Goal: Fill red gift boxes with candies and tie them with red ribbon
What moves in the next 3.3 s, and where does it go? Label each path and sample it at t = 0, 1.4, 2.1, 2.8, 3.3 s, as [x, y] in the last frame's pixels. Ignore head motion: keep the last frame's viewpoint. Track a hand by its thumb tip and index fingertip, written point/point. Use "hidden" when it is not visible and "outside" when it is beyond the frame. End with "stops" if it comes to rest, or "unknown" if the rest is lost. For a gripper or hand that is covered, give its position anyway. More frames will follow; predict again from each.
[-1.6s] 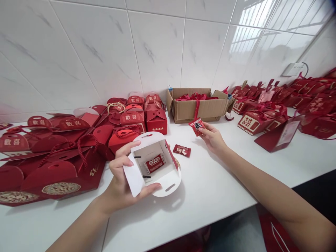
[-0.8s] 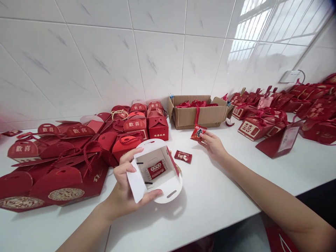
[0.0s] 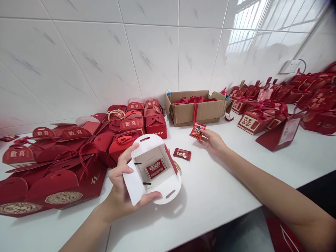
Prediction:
red gift box with rope handle: [154, 170] [148, 172] [149, 165] stops
orange-red candy packet: [197, 130] [141, 173] [153, 165] stops
dark red candy packet with white emblem: [182, 154] [182, 154] [182, 154] [185, 143] [192, 132]
left hand: [156, 188]/[137, 176] [161, 196]/[129, 171] [158, 185]/[128, 168] stops

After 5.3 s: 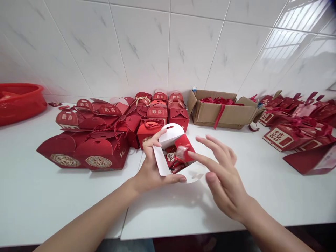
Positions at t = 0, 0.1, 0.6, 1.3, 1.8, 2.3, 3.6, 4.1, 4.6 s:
red gift box with rope handle: [178, 154] [177, 154] [185, 161] [183, 168] [183, 160] [184, 156] [184, 156] [192, 159] [185, 162]
dark red candy packet with white emblem: [182, 153] [174, 158] [180, 165] hidden hidden hidden hidden hidden hidden
red satin ribbon: [219, 115] [219, 115] [219, 115] [219, 115] [219, 115] [223, 109] [220, 159] [247, 158] [306, 156]
left hand: [184, 182]/[161, 149] [184, 180]/[161, 149] [176, 204]/[177, 148] [172, 186]/[177, 146] [171, 150]/[173, 144] [180, 184]/[181, 159] [176, 172]/[181, 150] [183, 167]/[187, 141] [183, 154]/[184, 150]
right hand: [217, 173]/[196, 155] [231, 169]/[204, 151] [195, 153]/[189, 130] [192, 174]/[188, 161] [216, 126]/[211, 121] [219, 125]/[213, 124] [218, 128]/[213, 131] unknown

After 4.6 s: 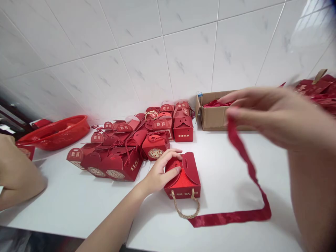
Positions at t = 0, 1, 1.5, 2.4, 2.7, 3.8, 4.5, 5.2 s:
red gift box with rope handle: [182, 176] [182, 181] [183, 189] [183, 190] [182, 191] [179, 183] [184, 182] [185, 185]
red satin ribbon: hidden [210, 206] [195, 220] hidden hidden hidden hidden hidden
left hand: [179, 168]/[182, 162] [181, 174]/[188, 164] [185, 177]/[189, 175] [190, 171]/[197, 177] [188, 172]/[197, 177] [184, 161]/[186, 164] [181, 164]/[188, 159] [168, 136]/[172, 141]
right hand: [232, 115]/[221, 109] [189, 175]/[174, 139] [184, 178]/[170, 150] [187, 172]/[174, 151] [186, 169]/[175, 153] [183, 168]/[175, 152] [190, 162]/[175, 150] [185, 148]/[186, 156]

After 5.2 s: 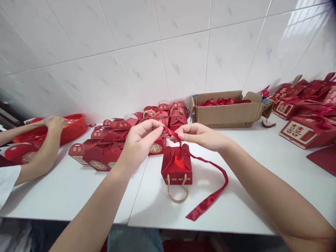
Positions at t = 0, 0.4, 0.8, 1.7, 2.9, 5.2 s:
red satin ribbon: [215, 167] [194, 150] [194, 164] [189, 168] [177, 149] [168, 149]
left hand: [164, 128]/[167, 131] [174, 161]/[165, 160] [161, 154]/[157, 154] [161, 146]/[161, 155] [139, 93]/[139, 96] [120, 132]/[113, 136]
right hand: [178, 137]/[179, 144] [232, 80]/[218, 94] [171, 143]/[179, 149] [166, 149]/[170, 155] [193, 155]/[193, 150] [206, 134]/[206, 135]

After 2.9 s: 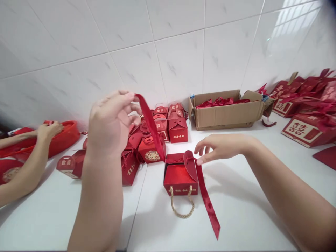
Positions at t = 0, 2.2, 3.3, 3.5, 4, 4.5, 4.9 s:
red gift box with rope handle: [181, 174] [176, 175] [171, 180] [170, 178] [171, 175] [170, 180] [175, 185]
red satin ribbon: [181, 160] [171, 160] [170, 157] [169, 157] [168, 157] [170, 162] [177, 131]
left hand: [134, 98]/[134, 101] [113, 145]/[104, 150] [162, 112]/[160, 96] [161, 111]/[160, 108] [160, 104]/[155, 105] [160, 102]/[155, 105] [174, 105]/[170, 105]
right hand: [199, 164]/[196, 157] [211, 140]/[211, 140] [183, 111]/[199, 65] [183, 112]/[215, 61] [190, 88]/[189, 97] [194, 85]/[191, 92] [185, 94]/[183, 101]

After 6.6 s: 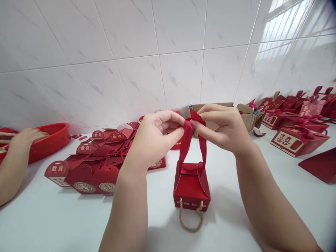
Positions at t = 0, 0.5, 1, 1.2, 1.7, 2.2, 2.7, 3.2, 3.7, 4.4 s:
red satin ribbon: [191, 128] [192, 119] [190, 139] [187, 155] [190, 176] [192, 180] [193, 181] [192, 179] [194, 177] [191, 180]
left hand: [189, 129]/[191, 127] [178, 122]/[183, 117] [155, 125]/[156, 117] [137, 141]/[138, 138] [114, 180]/[114, 180] [103, 197]/[103, 196] [184, 181]/[187, 172] [188, 186]/[189, 177] [177, 171]/[172, 183] [176, 175]/[167, 184]
right hand: [192, 126]/[194, 134] [200, 107]/[190, 112] [218, 136]/[212, 142] [236, 155]/[235, 161] [257, 185]/[267, 196] [257, 177]/[264, 184] [207, 204]/[194, 162] [197, 193]/[189, 170] [206, 178]/[210, 181] [211, 183]/[222, 190]

